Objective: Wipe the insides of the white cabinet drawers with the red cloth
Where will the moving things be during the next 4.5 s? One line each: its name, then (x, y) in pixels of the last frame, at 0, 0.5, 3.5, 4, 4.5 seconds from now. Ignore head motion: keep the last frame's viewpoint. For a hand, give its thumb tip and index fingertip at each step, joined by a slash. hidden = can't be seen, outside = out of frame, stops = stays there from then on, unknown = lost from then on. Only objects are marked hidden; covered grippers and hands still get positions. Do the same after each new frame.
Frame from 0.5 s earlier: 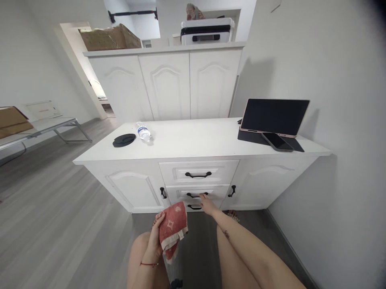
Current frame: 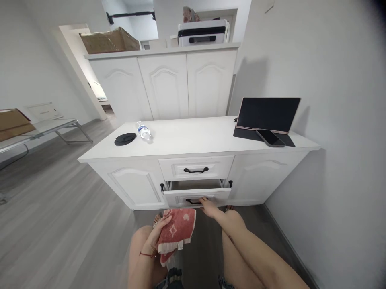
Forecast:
red patterned cloth: (176, 230) (171, 242) (210, 196) (198, 194) (187, 191)
white drawer with black handle: (197, 195) (199, 208) hidden hidden (201, 215)
left hand: (170, 219)/(174, 215) (165, 232)/(170, 232) (207, 207)/(215, 200) unknown
right hand: (203, 208)/(198, 203) (205, 228)/(200, 225) unknown

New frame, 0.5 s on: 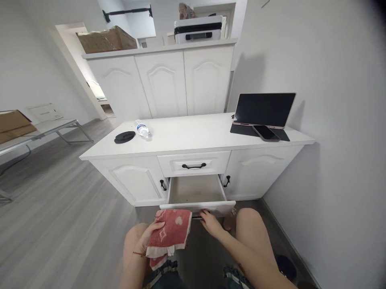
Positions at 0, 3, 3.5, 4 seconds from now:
red patterned cloth: (170, 233) (208, 191) (197, 189) (187, 187)
left hand: (164, 224)/(169, 224) (206, 202)/(213, 195) unknown

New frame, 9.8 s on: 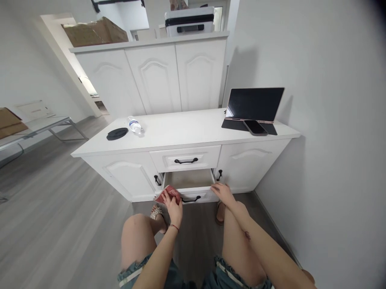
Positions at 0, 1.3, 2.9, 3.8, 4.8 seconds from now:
red patterned cloth: (169, 195) (204, 192) (165, 198) (194, 188) (154, 189)
left hand: (180, 199)/(178, 197) (215, 197)/(218, 196) (163, 202)/(173, 199) (197, 198)/(202, 196) (149, 196)/(156, 191)
right hand: (212, 186)/(211, 186) (219, 179)/(216, 181) (216, 182)/(215, 187) (216, 181)/(214, 186) (201, 194)/(199, 191)

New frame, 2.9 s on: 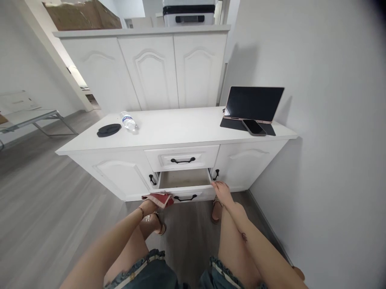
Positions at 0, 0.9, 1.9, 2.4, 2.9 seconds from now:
red patterned cloth: (160, 199) (191, 188) (149, 189) (141, 220) (144, 227)
left hand: (158, 203)/(168, 199) (193, 198)/(198, 197) (143, 197)/(150, 192) (128, 227)/(128, 217) (124, 235)/(130, 220)
right hand: (213, 182)/(212, 187) (213, 182)/(211, 186) (198, 195)/(195, 192) (193, 207)/(190, 203) unknown

